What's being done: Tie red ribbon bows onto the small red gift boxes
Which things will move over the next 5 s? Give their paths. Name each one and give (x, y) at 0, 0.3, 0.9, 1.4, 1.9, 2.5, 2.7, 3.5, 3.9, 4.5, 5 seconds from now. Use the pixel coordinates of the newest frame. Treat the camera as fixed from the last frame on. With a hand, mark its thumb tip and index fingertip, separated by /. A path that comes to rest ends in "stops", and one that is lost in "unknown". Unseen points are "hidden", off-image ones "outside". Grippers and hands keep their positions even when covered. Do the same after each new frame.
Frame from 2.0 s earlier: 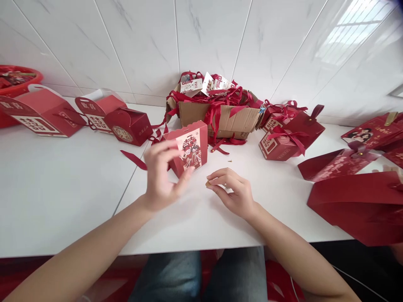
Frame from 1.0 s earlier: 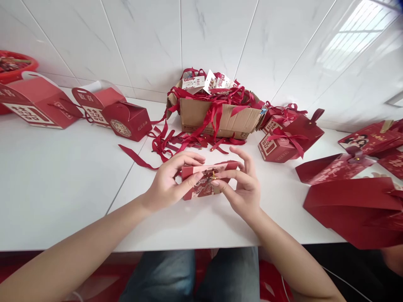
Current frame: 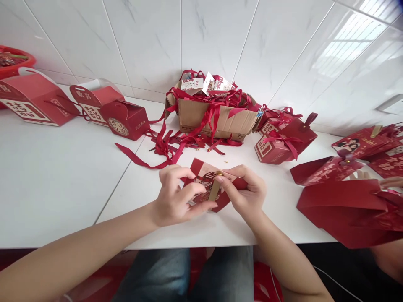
red gift box with illustrated couple panel: (213, 185) (218, 180) (214, 188) (229, 166) (226, 167) (223, 164) (221, 166) (222, 169) (221, 166) (220, 167) (220, 173)
gold handle strap: (215, 190) (203, 176) (192, 143) (212, 184) (211, 183) (211, 175) (210, 171) (211, 176) (222, 183) (218, 182) (217, 181)
left hand: (215, 200)/(202, 188) (200, 177)/(192, 164) (197, 135)/(200, 153) (217, 169)/(213, 166) (207, 171)/(206, 169) (220, 170)/(212, 168) (216, 181)/(213, 178) (221, 182)/(217, 184) (223, 181)/(216, 189) (222, 183)/(228, 185) (221, 181)/(233, 180)
right hand: (219, 178)/(223, 178) (226, 176)/(230, 178) (220, 186)/(225, 188) (220, 187)/(218, 199) (220, 186)/(218, 196) (219, 185)/(215, 184) (219, 183)/(217, 182) (225, 179)/(224, 178) (228, 184)/(226, 188) (228, 185)/(228, 193) (227, 184)/(240, 194)

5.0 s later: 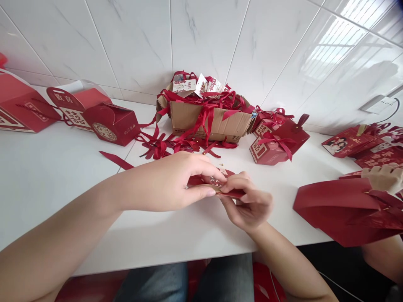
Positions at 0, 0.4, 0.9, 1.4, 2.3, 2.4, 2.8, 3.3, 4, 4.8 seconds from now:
red gift box with illustrated couple panel: (216, 180) (219, 182) (219, 183) (219, 198) (226, 212) (229, 202) (233, 179) (234, 178) (264, 147) (277, 139)
gold handle strap: (213, 190) (213, 187) (212, 187) (221, 161) (254, 182) (252, 170) (259, 156) (256, 156) (284, 129) (298, 122)
left hand: (217, 190)/(229, 187) (217, 189)/(227, 195) (214, 202)/(217, 194) (224, 169)/(225, 167) (240, 188)/(246, 175) (240, 182)/(244, 155) (224, 184)/(220, 161) (226, 187)/(220, 163) (217, 186)/(224, 168) (153, 107)/(129, 91)
right hand: (224, 192)/(238, 204) (225, 192)/(251, 206) (224, 187)/(247, 198) (225, 173)/(226, 161) (227, 191)/(230, 188) (231, 181)/(234, 180) (244, 163)/(244, 164) (244, 162)/(243, 160) (260, 159)/(267, 154) (290, 149)/(283, 152)

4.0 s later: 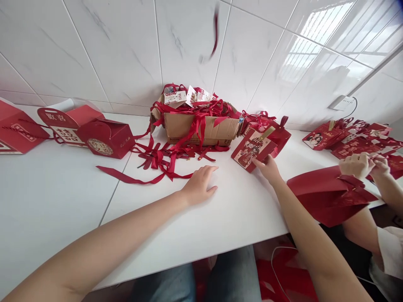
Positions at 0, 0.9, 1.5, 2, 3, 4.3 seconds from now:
red gift box with illustrated couple panel: (254, 148) (264, 140) stops
gold handle strap: (268, 132) (279, 124) stops
small red gift box with gold round emblem: (108, 138) (108, 138) (160, 165) (196, 183) (220, 182) (215, 177)
red satin ribbon: hidden (191, 175) (191, 175) (197, 168) (215, 148) (242, 196)
left hand: (215, 188)/(220, 171) (151, 120)/(127, 108) unknown
right hand: (251, 159)/(257, 154) (276, 147)/(271, 150) (275, 149)/(275, 150) (267, 148)/(278, 140) (237, 160)/(227, 173) (245, 157)/(255, 171)

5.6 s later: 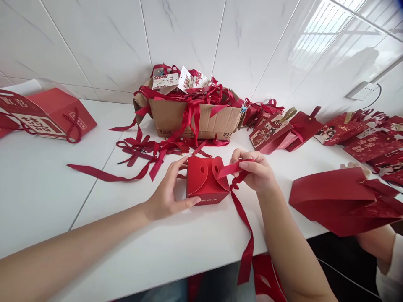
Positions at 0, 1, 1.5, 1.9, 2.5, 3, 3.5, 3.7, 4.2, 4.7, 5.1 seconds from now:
right hand: (239, 165)/(254, 173) (239, 161)/(247, 174) (230, 163)/(232, 159) (224, 169)/(218, 167) (233, 169)/(219, 165) (222, 173)/(217, 172) (222, 173)/(213, 164) (223, 173)/(216, 173) (224, 174)/(215, 176) (220, 175)/(218, 177) (221, 176)/(208, 164)

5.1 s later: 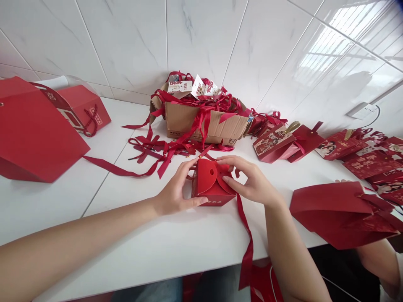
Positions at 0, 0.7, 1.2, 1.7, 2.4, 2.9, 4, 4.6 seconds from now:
small red gift box with gold round emblem: (213, 182) (213, 187) (214, 186) (215, 187) (209, 186) (208, 188) (212, 196) (210, 195)
red satin ribbon: (241, 206) (244, 209) (245, 197) (242, 198) (233, 205) (230, 206) (237, 214) (245, 200)
left hand: (206, 198)/(202, 159) (203, 201)/(204, 161) (203, 200)/(203, 159) (200, 198)/(206, 170) (196, 193)/(192, 159) (196, 195)/(194, 161) (191, 169)/(187, 178) (159, 87)/(160, 115)
right hand: (227, 178)/(216, 166) (239, 180)/(233, 172) (248, 138)/(241, 129) (279, 112)/(264, 112) (207, 155)/(207, 149) (200, 155)/(203, 153) (195, 173)/(195, 166) (201, 172)/(200, 169)

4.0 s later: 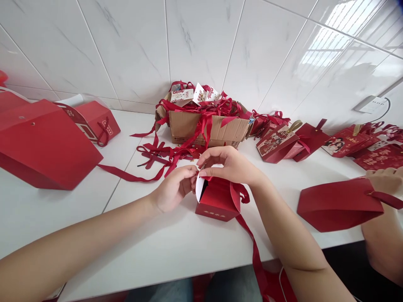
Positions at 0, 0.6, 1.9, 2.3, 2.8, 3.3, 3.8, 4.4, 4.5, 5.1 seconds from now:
small red gift box with gold round emblem: (218, 198) (216, 197) (204, 184) (218, 179) (224, 196) (221, 183) (222, 180) stops
red satin ribbon: (242, 214) (247, 200) (201, 147) (229, 133) (234, 146) (225, 143) (242, 135) (235, 143) (229, 135) (235, 138)
left hand: (197, 172)/(193, 181) (166, 104)/(168, 128) unknown
right hand: (200, 176)/(200, 169) (206, 175)/(205, 172) (240, 155)/(230, 153) (223, 150)/(213, 137) (234, 148)/(223, 151) (238, 131)/(233, 136) (237, 135)/(229, 131) (232, 147)/(233, 148) (233, 144)/(233, 150) (239, 134)/(241, 141)

